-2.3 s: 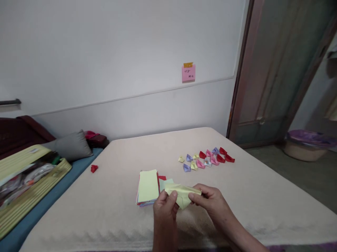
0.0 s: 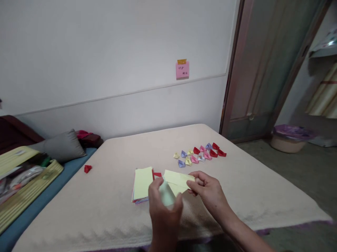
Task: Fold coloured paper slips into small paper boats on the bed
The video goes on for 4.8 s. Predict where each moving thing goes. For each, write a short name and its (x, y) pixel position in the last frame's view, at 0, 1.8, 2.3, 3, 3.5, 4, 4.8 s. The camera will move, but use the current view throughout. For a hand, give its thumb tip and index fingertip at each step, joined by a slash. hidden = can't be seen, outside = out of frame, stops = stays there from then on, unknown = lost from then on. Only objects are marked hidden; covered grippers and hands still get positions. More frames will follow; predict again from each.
partly folded pale yellow paper slip: (177, 182) (160, 183) (167, 190) (180, 196) (183, 197) (183, 201) (186, 204)
left hand: (174, 190)/(164, 178) (160, 184)/(157, 182) (164, 186)/(160, 180) (166, 194)/(170, 195) (172, 202)/(175, 205) (178, 200)/(179, 205) (181, 202)/(181, 210)

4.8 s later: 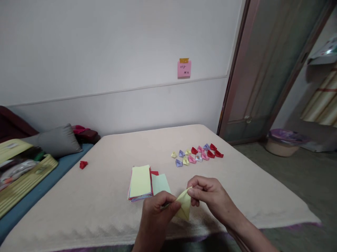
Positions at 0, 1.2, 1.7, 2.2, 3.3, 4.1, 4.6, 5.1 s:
partly folded pale yellow paper slip: (184, 204) (184, 197) (185, 197) (182, 195) (181, 197) (182, 193) (182, 203) (181, 189)
left hand: (179, 201)/(178, 210) (178, 201)/(181, 210) (184, 202)/(186, 202) (171, 194)/(170, 200) (177, 198)/(178, 199) (169, 192)/(171, 198) (178, 197)/(180, 206) (173, 192)/(173, 198)
right hand: (188, 189)/(189, 193) (186, 196)/(187, 197) (184, 196)/(186, 201) (190, 186)/(188, 192) (192, 185)/(189, 191) (193, 179)/(196, 188) (185, 186)/(190, 197) (188, 184)/(186, 183)

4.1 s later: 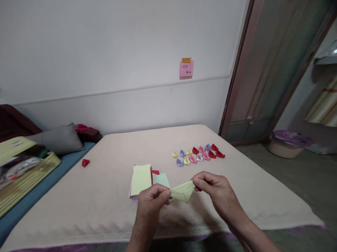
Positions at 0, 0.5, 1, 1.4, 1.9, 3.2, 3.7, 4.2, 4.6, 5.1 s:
partly folded pale yellow paper slip: (182, 192) (183, 202) (182, 188) (183, 187) (180, 200) (179, 189) (175, 188) (181, 200) (181, 201) (178, 199)
left hand: (170, 190)/(171, 197) (179, 195)/(181, 204) (173, 191)/(173, 197) (176, 192)/(175, 186) (176, 192)/(174, 188) (178, 192)/(183, 199) (175, 190)/(173, 193) (174, 191)/(175, 193) stops
right hand: (194, 179)/(196, 188) (186, 185)/(190, 196) (189, 183)/(187, 183) (186, 185)/(192, 193) (182, 192)/(187, 200) (183, 189)/(179, 189) (182, 194)/(175, 188) (182, 190)/(177, 186) (181, 189)/(175, 186) (181, 191)/(174, 186)

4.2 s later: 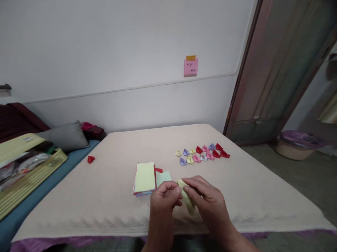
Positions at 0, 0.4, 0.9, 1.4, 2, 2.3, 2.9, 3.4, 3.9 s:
partly folded pale yellow paper slip: (186, 197) (186, 198) (183, 196) (177, 185) (181, 189) (182, 188) (184, 196) (186, 198) (183, 199)
left hand: (179, 188)/(180, 190) (179, 188)/(181, 190) (177, 186)/(181, 188) (178, 187)/(182, 193) (181, 190)/(185, 196) (183, 190)/(187, 196) (183, 190)/(187, 197) (180, 189)/(184, 195) (176, 186)/(180, 192)
right hand: (187, 187)/(181, 183) (186, 187)/(180, 183) (186, 188)/(178, 183) (186, 197)/(179, 187) (187, 187)/(185, 195) (190, 189)/(184, 189) (187, 188)/(185, 194) (187, 186)/(188, 195) (185, 187)/(186, 194)

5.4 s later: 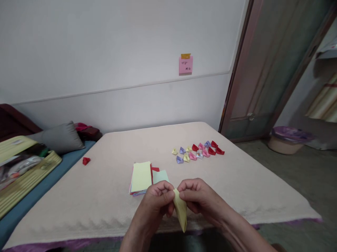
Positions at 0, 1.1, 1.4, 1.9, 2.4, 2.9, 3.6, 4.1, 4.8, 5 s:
partly folded pale yellow paper slip: (181, 207) (169, 194) (174, 192) (183, 197) (183, 202) (181, 196) (176, 183) (176, 184) (179, 185) (178, 185)
left hand: (175, 191)/(175, 194) (158, 177)/(159, 184) (158, 175)/(163, 187) (179, 193)/(179, 200) (181, 195)/(180, 198) (178, 190)/(177, 192) (176, 183)/(176, 188) (176, 184)/(180, 186) (178, 186)/(181, 189) (178, 186)/(182, 190)
right hand: (180, 195)/(180, 196) (181, 194)/(183, 201) (184, 189)/(186, 191) (190, 191)/(186, 191) (183, 190)/(183, 192) (185, 195)/(179, 188) (181, 185)/(178, 183) (184, 186)/(177, 184) (182, 184)/(180, 188) (182, 184)/(181, 190)

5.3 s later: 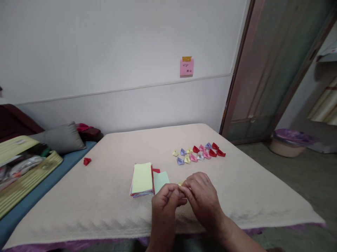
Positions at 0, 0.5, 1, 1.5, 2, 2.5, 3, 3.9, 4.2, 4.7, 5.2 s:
partly folded pale yellow paper slip: (181, 185) (178, 185) (178, 183) (181, 204) (181, 196) (177, 195) (178, 196) (179, 200) (178, 201) (179, 200) (182, 205)
left hand: (180, 188)/(185, 191) (178, 186)/(177, 186) (179, 186)/(178, 186) (177, 189)/(174, 189) (181, 194)/(177, 187) (176, 191)/(173, 188) (175, 191)/(175, 191) (176, 189)/(176, 195) (174, 186)/(172, 191) (174, 192)/(176, 199) (178, 193)/(176, 195)
right hand: (184, 185)/(185, 192) (185, 187)/(183, 189) (187, 190)/(184, 190) (184, 194)/(181, 192) (181, 187)/(178, 187) (178, 187)/(174, 187) (180, 187)/(177, 187) (179, 189)/(177, 189) (179, 189)/(177, 190) (179, 190)/(179, 191) (179, 189)/(181, 192)

